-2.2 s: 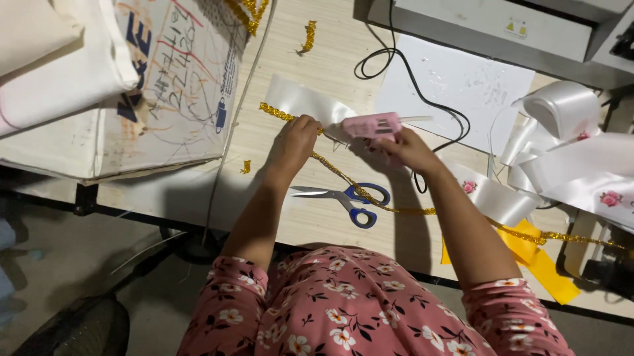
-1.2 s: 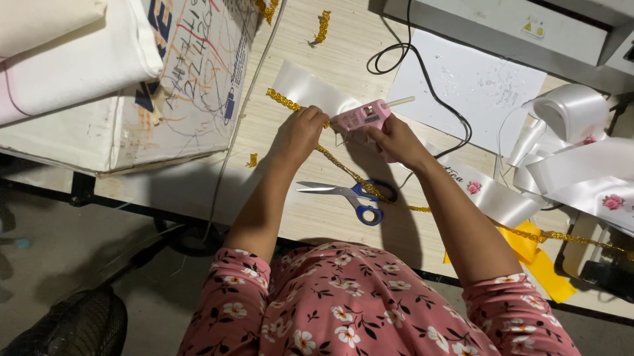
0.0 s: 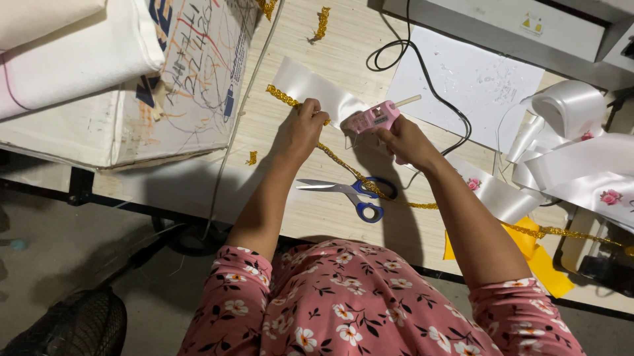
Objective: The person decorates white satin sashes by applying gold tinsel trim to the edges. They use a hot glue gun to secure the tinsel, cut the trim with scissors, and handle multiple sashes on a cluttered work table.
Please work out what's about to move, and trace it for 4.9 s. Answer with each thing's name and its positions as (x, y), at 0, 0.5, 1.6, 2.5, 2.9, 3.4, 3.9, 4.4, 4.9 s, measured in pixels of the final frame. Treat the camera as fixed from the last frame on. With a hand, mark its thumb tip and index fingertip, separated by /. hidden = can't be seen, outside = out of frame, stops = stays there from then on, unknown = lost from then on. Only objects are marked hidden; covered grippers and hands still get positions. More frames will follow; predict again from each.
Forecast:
pink hot glue gun: (376, 119) (387, 122) (402, 139) (519, 96) stops
long gold tinsel trim: (353, 172) (352, 171) (353, 172) (358, 173) (357, 170) (339, 139) (351, 147) (368, 149) (374, 145)
left hand: (321, 122)/(325, 118) (321, 121)/(325, 117) (320, 121)/(325, 115) (324, 129)/(320, 111) (319, 123)/(315, 107) (316, 122)/(318, 113) stops
right hand: (377, 130)/(380, 134) (386, 133)/(389, 139) (400, 152)/(403, 151) (499, 113)/(504, 112) (438, 158)/(434, 151) (336, 138)/(337, 132) (356, 143)/(352, 146) (372, 154)/(371, 149) (382, 150)/(379, 147)

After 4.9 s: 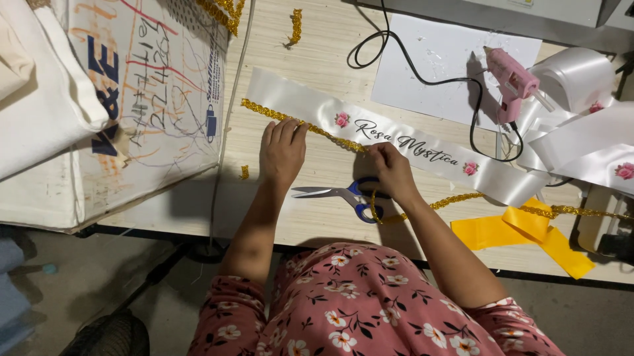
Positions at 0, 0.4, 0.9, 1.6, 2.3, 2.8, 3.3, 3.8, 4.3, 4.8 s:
long gold tinsel trim: (364, 149) (361, 152) (355, 162) (359, 152) (361, 150) (361, 147) (361, 147) (355, 145) (348, 143) (338, 140)
left hand: (303, 134)/(306, 124) (309, 130)/(305, 125) (309, 130)/(301, 125) (310, 128)/(300, 124) (309, 129)/(300, 124) (315, 132)/(298, 126) (308, 129)/(299, 126) (299, 127)/(297, 127) (277, 128)/(279, 119) (305, 148)/(303, 129)
right hand: (374, 153)/(371, 150) (368, 152)/(368, 154) (367, 167)/(363, 163) (363, 156)/(365, 158) (367, 152)/(370, 149) (363, 147)/(370, 148) (364, 148)/(374, 144) (364, 146)/(365, 140) (364, 153)/(356, 141) (361, 159)/(348, 139)

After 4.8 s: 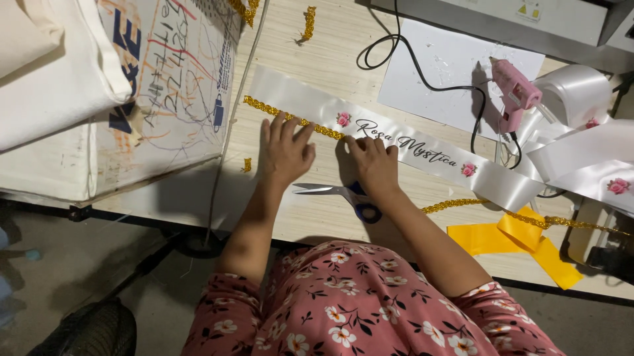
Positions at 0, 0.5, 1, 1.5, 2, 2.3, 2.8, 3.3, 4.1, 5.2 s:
long gold tinsel trim: (343, 137) (339, 136) (329, 132) (342, 137) (348, 139) (363, 146) (368, 150) (368, 150) (368, 150) (395, 159)
left hand: (309, 143)/(309, 124) (327, 156)/(317, 126) (330, 158)/(323, 126) (323, 151)/(315, 121) (317, 144)/(307, 120) (290, 124)/(288, 112) (305, 150)/(301, 140) (302, 137)/(298, 124) (336, 145)/(337, 131) (354, 142)/(358, 134)
right hand: (363, 159)/(352, 138) (361, 160)/(347, 133) (355, 155)/(337, 131) (363, 161)/(348, 132) (366, 171)/(356, 137) (375, 148)/(378, 144) (327, 157)/(326, 149) (339, 157)/(334, 145) (413, 150)/(419, 139) (409, 160)/(405, 157)

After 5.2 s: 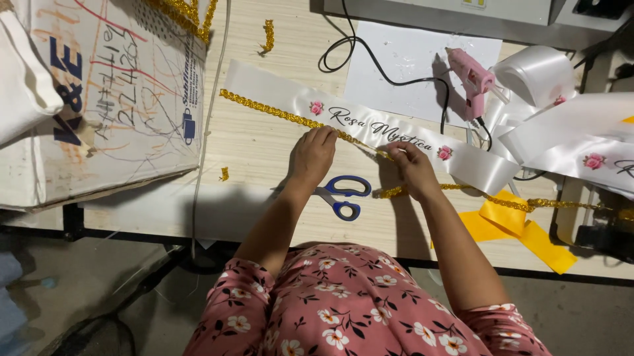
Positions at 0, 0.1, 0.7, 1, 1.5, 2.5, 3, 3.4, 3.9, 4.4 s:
pink hot glue gun: (473, 77) (473, 77) (473, 77) (473, 77) (473, 77) (509, 48) (365, 118) (355, 114) (347, 112) (353, 116)
long gold tinsel trim: (376, 152) (376, 152) (357, 156) (322, 142) (354, 153) (351, 154) (348, 154) stops
left hand: (333, 141)/(336, 132) (332, 140)/(335, 132) (322, 134)/(314, 132) (324, 143)/(321, 139) (309, 136)/(314, 136) (311, 132)/(318, 130) (313, 129)/(312, 126) stops
right hand: (391, 152)/(386, 150) (385, 160)/(388, 153) (366, 164)/(364, 162) (324, 177)/(323, 162) (456, 114)/(494, 102) (499, 71)/(503, 53) (370, 130)/(373, 119) (359, 126)/(365, 121) (353, 125)/(360, 118) (359, 128)/(365, 121)

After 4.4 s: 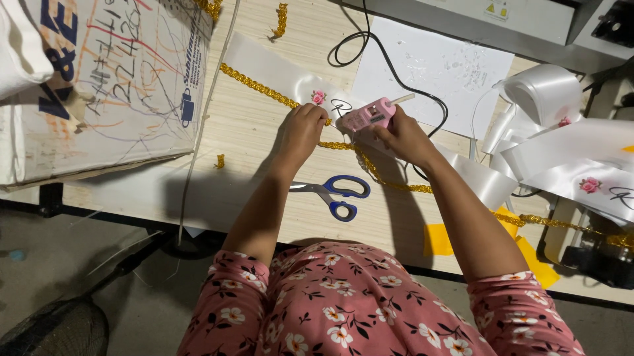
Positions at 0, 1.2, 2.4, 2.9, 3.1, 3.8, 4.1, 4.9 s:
pink hot glue gun: (371, 116) (397, 127) (426, 140) (431, 144) (447, 146) (536, 74) stops
long gold tinsel trim: (357, 150) (358, 149) (360, 152) (361, 153) (360, 152) (362, 152) (331, 132) (359, 155)
right hand: (374, 128)/(379, 122) (395, 139)/(403, 132) (418, 153)/(424, 149) (422, 160)/(432, 151) (438, 159)/(441, 150) (503, 122)/(519, 122) (339, 153)/(348, 133) (363, 162)/(368, 154)

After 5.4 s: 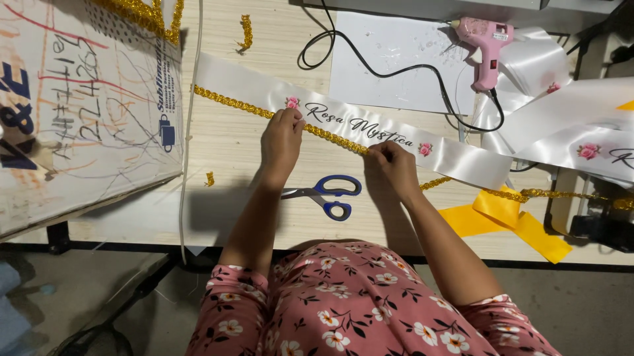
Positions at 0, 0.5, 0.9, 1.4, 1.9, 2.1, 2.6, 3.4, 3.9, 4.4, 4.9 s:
left hand: (304, 121)/(298, 118) (304, 121)/(299, 120) (304, 121)/(299, 120) (297, 117)/(295, 115) (304, 133)/(303, 118) (328, 152)/(325, 130) (327, 153)/(323, 129) (256, 138)/(259, 142) (329, 159)/(356, 159) (258, 141)/(257, 134) (300, 136)/(296, 128)
right hand: (374, 151)/(375, 150) (376, 148)/(380, 149) (374, 149)/(379, 150) (372, 151)/(375, 146) (373, 152)/(375, 148) (377, 154)/(378, 147) (376, 162)/(379, 149) (388, 158)/(394, 154) (357, 157)/(349, 152) (378, 115)/(375, 109) (359, 109)/(360, 104)

